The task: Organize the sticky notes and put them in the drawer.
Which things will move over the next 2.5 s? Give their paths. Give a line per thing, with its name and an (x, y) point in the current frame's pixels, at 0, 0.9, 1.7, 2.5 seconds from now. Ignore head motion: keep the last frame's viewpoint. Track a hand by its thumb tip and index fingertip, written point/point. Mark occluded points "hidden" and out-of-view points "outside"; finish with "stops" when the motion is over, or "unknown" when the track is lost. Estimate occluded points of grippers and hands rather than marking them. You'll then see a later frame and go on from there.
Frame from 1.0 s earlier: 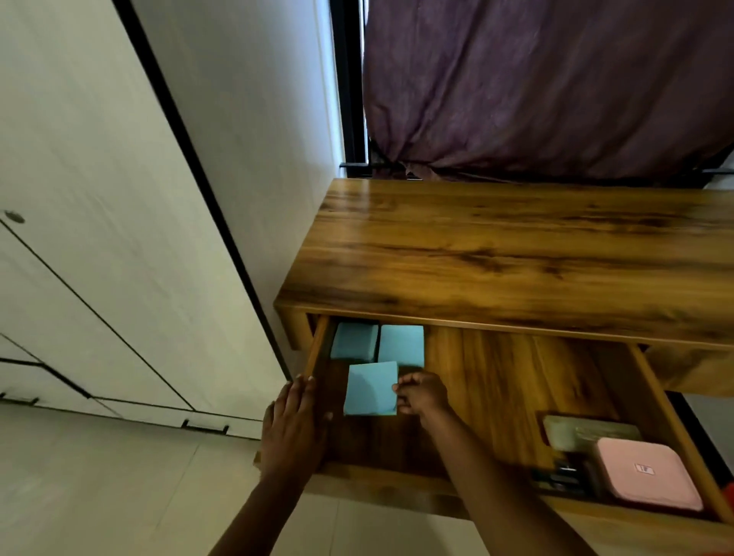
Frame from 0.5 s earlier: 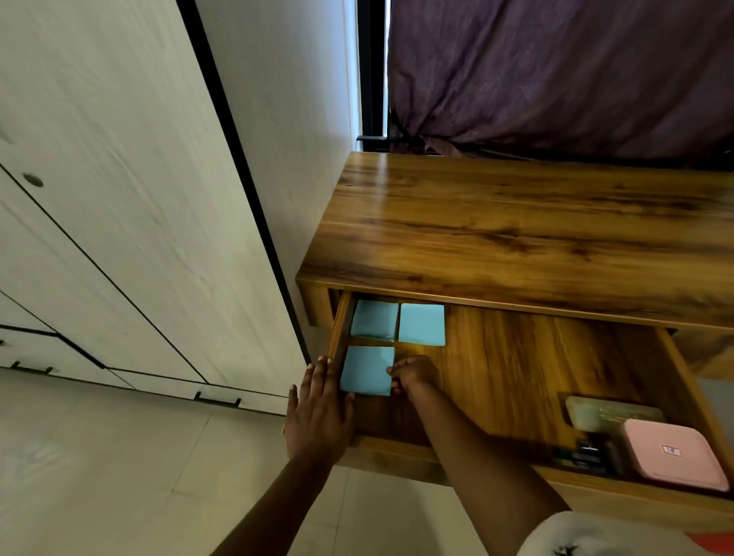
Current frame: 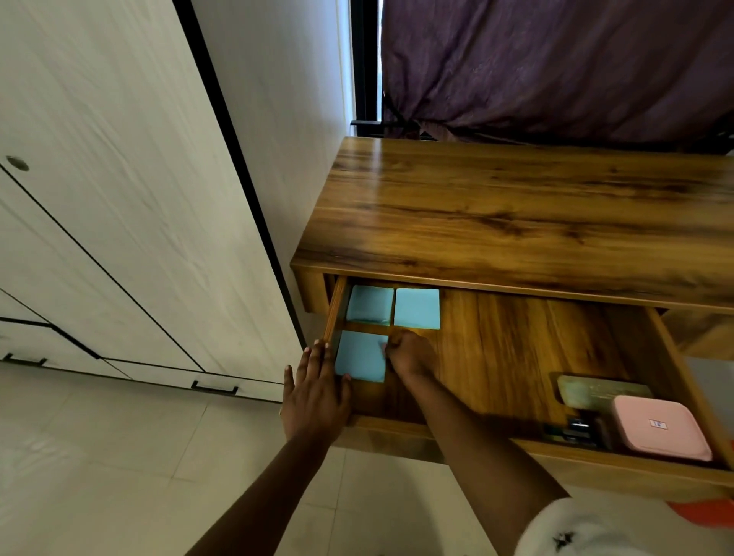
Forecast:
blue sticky note pad: (361, 355) (376, 319) hidden hidden
wooden desk drawer: (516, 461) (482, 408) (468, 336) (474, 322)
left hand: (347, 373)/(327, 339) (447, 379)/(428, 338) (458, 312)/(434, 266) (468, 292)/(456, 261)
right hand: (382, 341)/(390, 344) (531, 359)/(546, 343) (500, 322)/(523, 276) (518, 311)/(522, 268)

